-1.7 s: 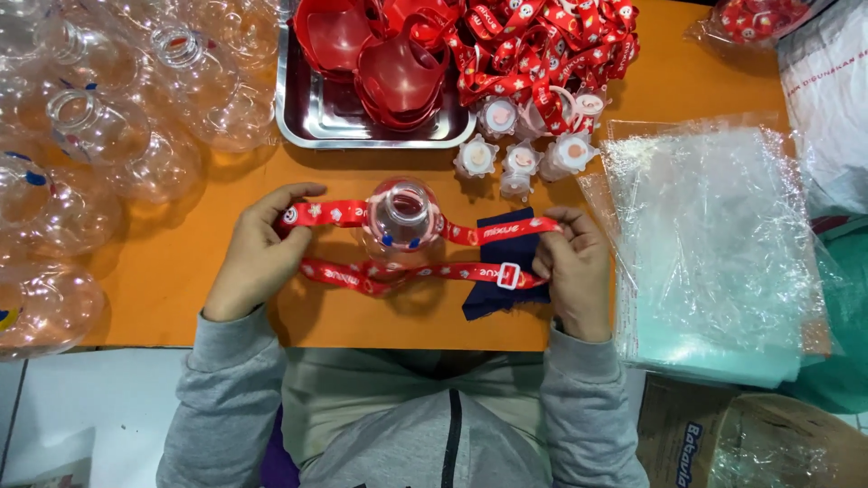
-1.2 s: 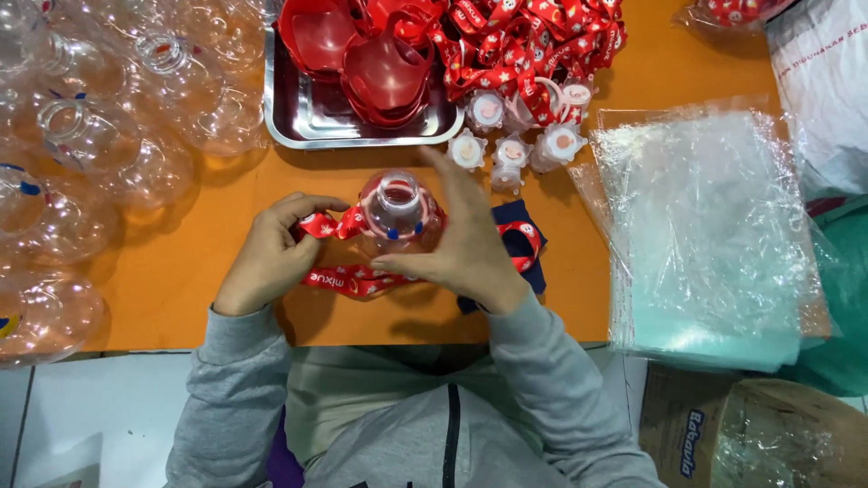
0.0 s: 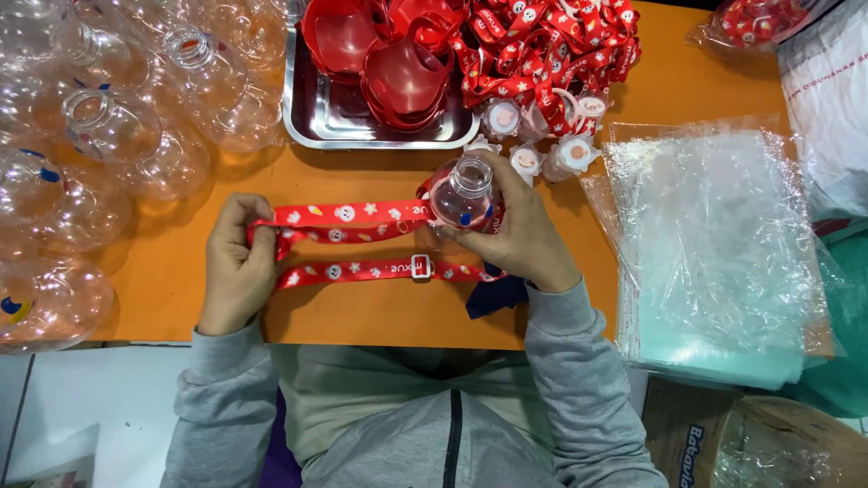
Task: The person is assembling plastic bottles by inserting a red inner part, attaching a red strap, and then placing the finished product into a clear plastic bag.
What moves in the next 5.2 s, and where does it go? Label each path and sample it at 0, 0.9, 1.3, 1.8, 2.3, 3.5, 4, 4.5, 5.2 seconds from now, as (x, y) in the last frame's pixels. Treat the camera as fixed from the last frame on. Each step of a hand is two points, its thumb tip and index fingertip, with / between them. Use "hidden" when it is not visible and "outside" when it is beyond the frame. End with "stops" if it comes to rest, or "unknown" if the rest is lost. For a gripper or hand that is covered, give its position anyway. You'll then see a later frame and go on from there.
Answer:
red printed strap with white buckle: (359, 237) (372, 254) (395, 250) (411, 252) (424, 245) (454, 261) stops
white crown-shaped cap: (518, 183) (518, 183) (518, 183) (518, 183) (518, 183) (518, 183) (514, 190) (498, 178) (473, 181)
left hand: (261, 221)/(266, 216) (362, 275)/(329, 218) (328, 237)/(321, 238) (408, 225)/(420, 158) (394, 224)/(403, 202) (462, 252)/(436, 163) (469, 240)/(449, 158) stops
right hand: (443, 235)/(464, 155) (464, 260)/(492, 184) (526, 220)/(511, 206) (502, 225)/(496, 209) (518, 206)/(514, 197) (513, 196)/(544, 177) (531, 187)/(534, 190) (517, 164)/(522, 175) (475, 211)/(459, 139)

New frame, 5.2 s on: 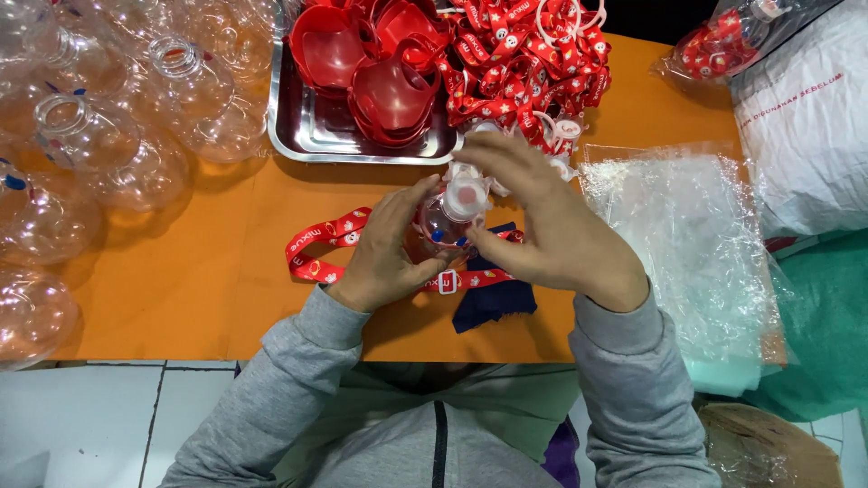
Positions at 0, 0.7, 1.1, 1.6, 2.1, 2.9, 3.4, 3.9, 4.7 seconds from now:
red printed strap with white buckle: (441, 279) (441, 279) (441, 279) (441, 279) (414, 269) (417, 245) (410, 248) (409, 249) (427, 240)
left hand: (458, 254)/(435, 179) (456, 254)/(433, 179) (457, 253)/(433, 181) (461, 270)/(421, 164) (392, 239)/(398, 207) (270, 219)/(299, 208) (310, 235)/(302, 186) (379, 266)/(386, 255) (351, 208)/(352, 207)
right hand: (465, 227)/(451, 157) (446, 229)/(449, 164) (445, 213)/(461, 178) (461, 245)/(508, 139) (482, 247)/(479, 224) (574, 238)/(569, 216) (523, 250)/(557, 223) (474, 270)/(478, 263) (508, 226)/(500, 212)

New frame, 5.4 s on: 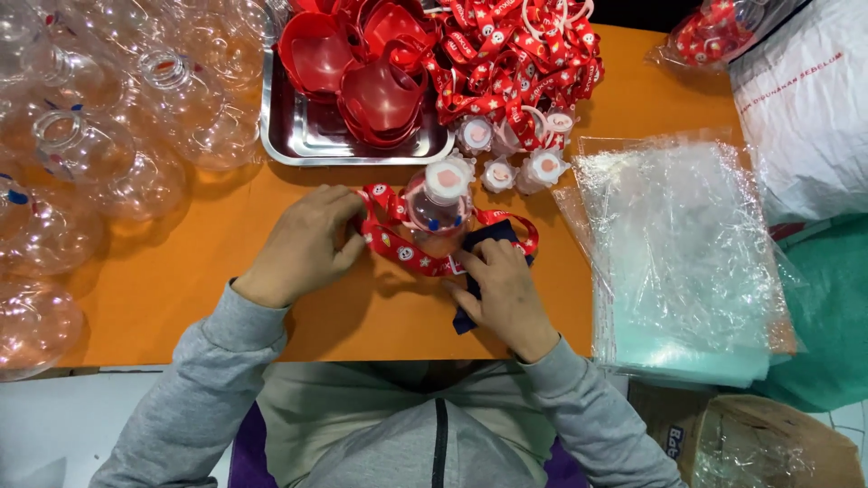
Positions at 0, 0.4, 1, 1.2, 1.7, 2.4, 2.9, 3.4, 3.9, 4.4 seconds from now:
red printed strap with white buckle: (414, 248) (414, 260) (423, 140) (421, 154) (404, 229) (417, 248) (411, 241) (417, 241) (420, 239) (426, 234)
left hand: (358, 237)/(359, 230) (359, 268)/(371, 250) (323, 152)/(360, 122) (316, 162)/(346, 140) (361, 267)/(361, 246) (428, 291)/(403, 287) (411, 262)/(399, 273) (413, 274)/(407, 278) (394, 278)/(416, 264) (396, 248)/(378, 226)
right hand: (446, 282)/(455, 261) (446, 282)/(455, 269) (533, 143)/(518, 174) (511, 159)/(512, 190) (474, 260)/(480, 247) (425, 268)/(436, 252) (439, 267)/(429, 252) (418, 274)/(404, 256) (415, 267)/(407, 259) (455, 252)/(451, 247)

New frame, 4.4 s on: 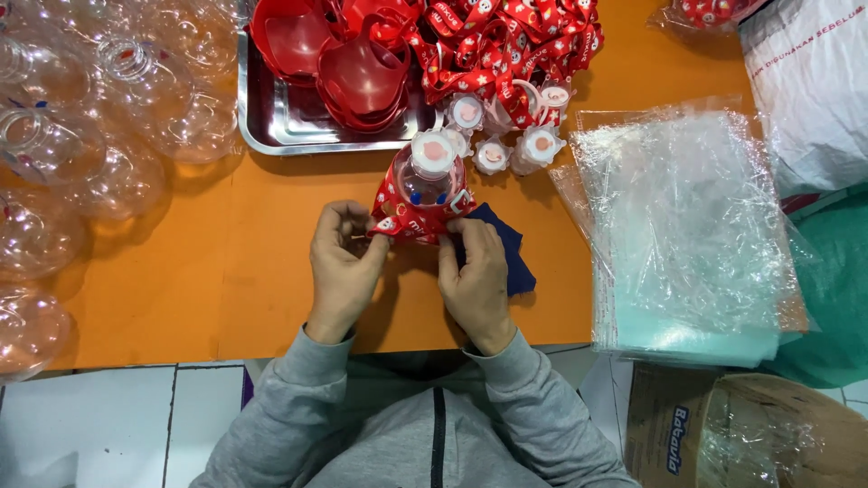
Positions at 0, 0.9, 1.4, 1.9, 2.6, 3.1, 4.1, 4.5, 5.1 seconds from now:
white crown-shaped cap: (433, 152) (416, 156) stops
clear plastic bag: hidden hidden hidden hidden (697, 222) (766, 217) (711, 280) (363, 274) (275, 256)
left hand: (386, 236)/(366, 214) (374, 242)/(383, 164) (386, 271)/(364, 166) (436, 306)/(432, 297) (639, 239)/(635, 210) (654, 190)/(606, 118) (504, 433)/(495, 368) (339, 329)/(333, 270) (261, 271)/(185, 241)
right hand: (447, 238)/(443, 234) (450, 231)/(455, 183) (444, 245)/(465, 185) (520, 249)/(522, 229) (657, 241)/(660, 233) (625, 266)/(641, 247) (740, 449)/(707, 335) (501, 305)/(474, 274) (380, 224)/(447, 114)

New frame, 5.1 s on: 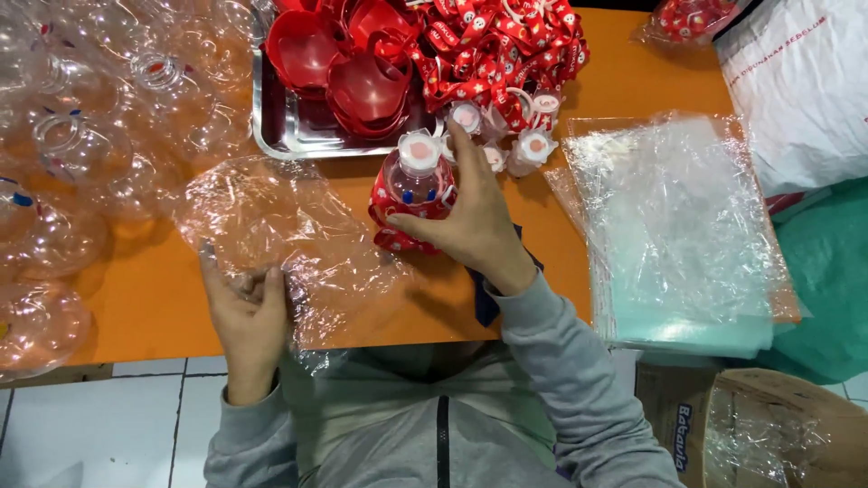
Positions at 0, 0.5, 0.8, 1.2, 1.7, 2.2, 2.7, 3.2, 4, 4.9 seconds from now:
clear snowman-shaped plastic bottle: (414, 194) (422, 199) (424, 199) (424, 203) (424, 206) (425, 211) (436, 213) (445, 230) (478, 283) (493, 315)
red printed strap with white buckle: (404, 220) (407, 229) (407, 229) (413, 231) (419, 235) (423, 234) (422, 236) (433, 241) (462, 296) (466, 322)
white crown-shaped cap: (419, 152) (426, 162) (431, 162) (434, 165) (432, 164) (433, 170) (474, 164) (510, 184) (564, 231) (589, 301)
left hand: (273, 271)/(202, 242) (298, 263)/(237, 226) (342, 250)/(292, 207) (391, 248)/(373, 235) (376, 242)/(369, 238) (374, 229)/(383, 186) (379, 205)/(373, 199) (444, 300)/(403, 192) (451, 361)/(447, 231) (446, 361)/(482, 263)
right hand: (387, 219)/(446, 119) (410, 221)/(445, 153) (414, 223)/(447, 156) (405, 270)/(496, 153) (439, 259)/(462, 174) (443, 254)/(450, 178) (429, 271)/(453, 194) (428, 289)/(445, 226) (465, 300)/(462, 243) (562, 291)/(518, 269)

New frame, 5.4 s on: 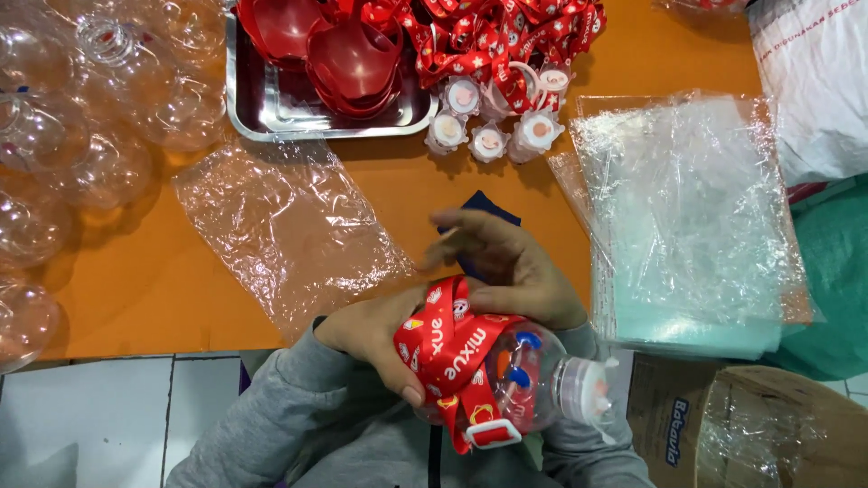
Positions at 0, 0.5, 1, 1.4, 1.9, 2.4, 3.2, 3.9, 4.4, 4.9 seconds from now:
clear snowman-shaped plastic bottle: (484, 366) (466, 355) (452, 293) (474, 262) (492, 266) (507, 258) (523, 267) (454, 285) (469, 266) (486, 260)
red printed strap with white buckle: (456, 355) (439, 348) (428, 288) (450, 263) (479, 266) (507, 255) (532, 261) (456, 274) (469, 258) (487, 251)
white crown-shaped cap: (585, 392) (571, 376) (548, 280) (553, 212) (575, 245) (589, 230) (608, 239) (526, 238) (544, 234) (573, 265)
clear plastic bag: (289, 233) (289, 233) (289, 233) (289, 233) (289, 233) (297, 236) (330, 232) (334, 231) (360, 225) (390, 194)
left hand: (416, 395)/(487, 330) (401, 389)/(477, 304) (402, 354)/(442, 243) (441, 335)/(447, 216) (485, 362)/(428, 188) (401, 318)/(342, 259) (380, 283)/(382, 267) (376, 315)/(384, 278) (393, 292)/(387, 293) (415, 300)/(414, 300)
right hand: (466, 297)/(438, 220) (455, 262)/(415, 234) (482, 238)/(481, 222) (494, 313)/(495, 247) (521, 290)/(549, 224) (507, 299)/(520, 245) (546, 294)/(530, 246) (466, 295)/(449, 253) (467, 279)/(472, 239) (477, 270)/(508, 234)

